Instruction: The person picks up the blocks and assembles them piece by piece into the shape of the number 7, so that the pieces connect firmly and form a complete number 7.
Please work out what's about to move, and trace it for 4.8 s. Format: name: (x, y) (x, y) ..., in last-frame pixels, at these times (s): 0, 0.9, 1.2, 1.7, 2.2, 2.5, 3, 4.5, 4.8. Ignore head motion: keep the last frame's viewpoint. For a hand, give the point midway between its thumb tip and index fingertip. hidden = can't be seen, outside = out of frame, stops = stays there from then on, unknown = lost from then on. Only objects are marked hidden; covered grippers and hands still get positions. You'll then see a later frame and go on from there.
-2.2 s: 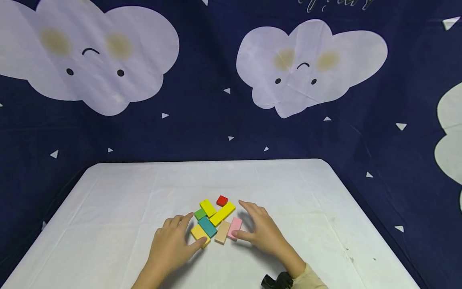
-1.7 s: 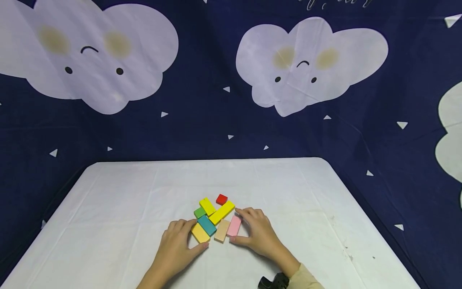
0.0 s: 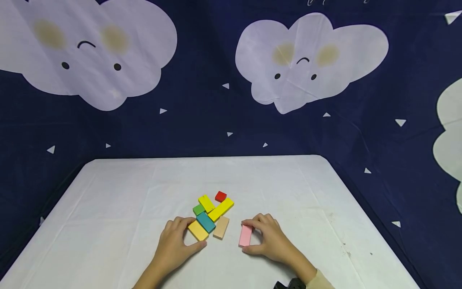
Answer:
pale yellow rectangular block: (198, 231) (197, 230) (196, 231) (196, 230) (193, 225) (196, 220) (218, 209) (249, 213) (249, 213)
left hand: (201, 232) (201, 231) (200, 231) (199, 230) (197, 224) (199, 220) (220, 209) (250, 215) (250, 214)
right hand: (242, 237) (244, 243) (244, 245) stops

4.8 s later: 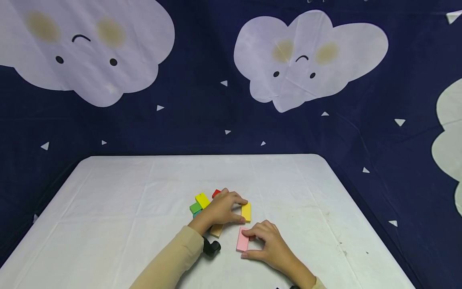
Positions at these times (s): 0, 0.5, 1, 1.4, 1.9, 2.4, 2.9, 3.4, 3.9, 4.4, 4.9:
right hand: (242, 246) (243, 248) (244, 249) (244, 249) (244, 250) (244, 250) (245, 248) (249, 235) stops

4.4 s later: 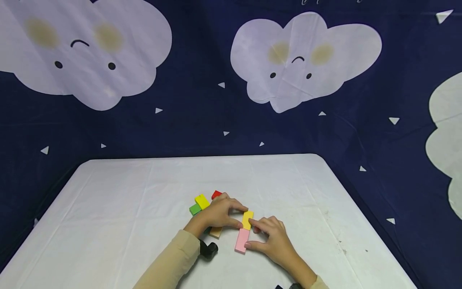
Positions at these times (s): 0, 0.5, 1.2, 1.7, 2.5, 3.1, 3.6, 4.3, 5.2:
teal rectangular block: (198, 217) (198, 217) (198, 217) (198, 217) (201, 226) (200, 225) (200, 227) (198, 226) (217, 201)
left hand: (246, 219) (243, 214) (206, 201) (198, 216) (206, 224) (203, 223) (204, 224) (202, 223) (221, 199)

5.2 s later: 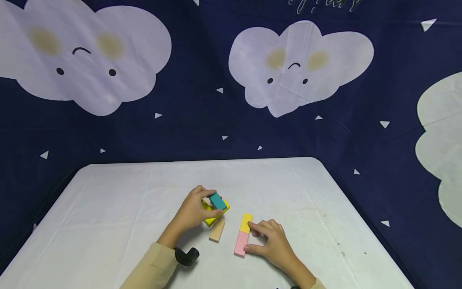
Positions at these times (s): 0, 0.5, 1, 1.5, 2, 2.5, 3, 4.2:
teal rectangular block: (217, 201) (229, 198) (242, 197) (246, 201) (247, 204) stops
left hand: (220, 202) (231, 198) (243, 198) (247, 201) (249, 203) stops

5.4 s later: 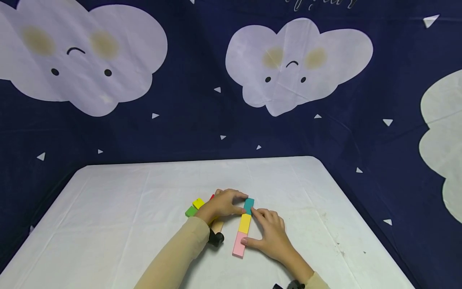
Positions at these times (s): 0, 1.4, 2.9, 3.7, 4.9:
long bright yellow block: hidden (218, 212) (218, 212) (214, 212) (220, 202)
right hand: (246, 224) (255, 219) (231, 200) (222, 206) (223, 196)

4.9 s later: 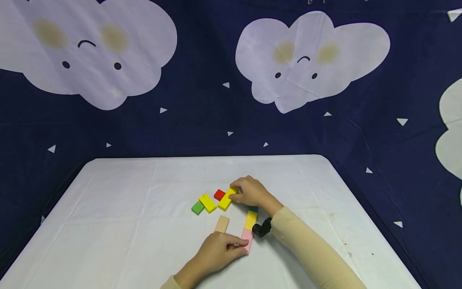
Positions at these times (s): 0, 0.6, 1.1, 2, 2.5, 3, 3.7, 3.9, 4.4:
long bright yellow block: (227, 199) (227, 198) (231, 197) (239, 184) (256, 179) (257, 184) (258, 184) (258, 186) hidden
right hand: (230, 193) (225, 200) (229, 198) (239, 184) (256, 180) (257, 184) stops

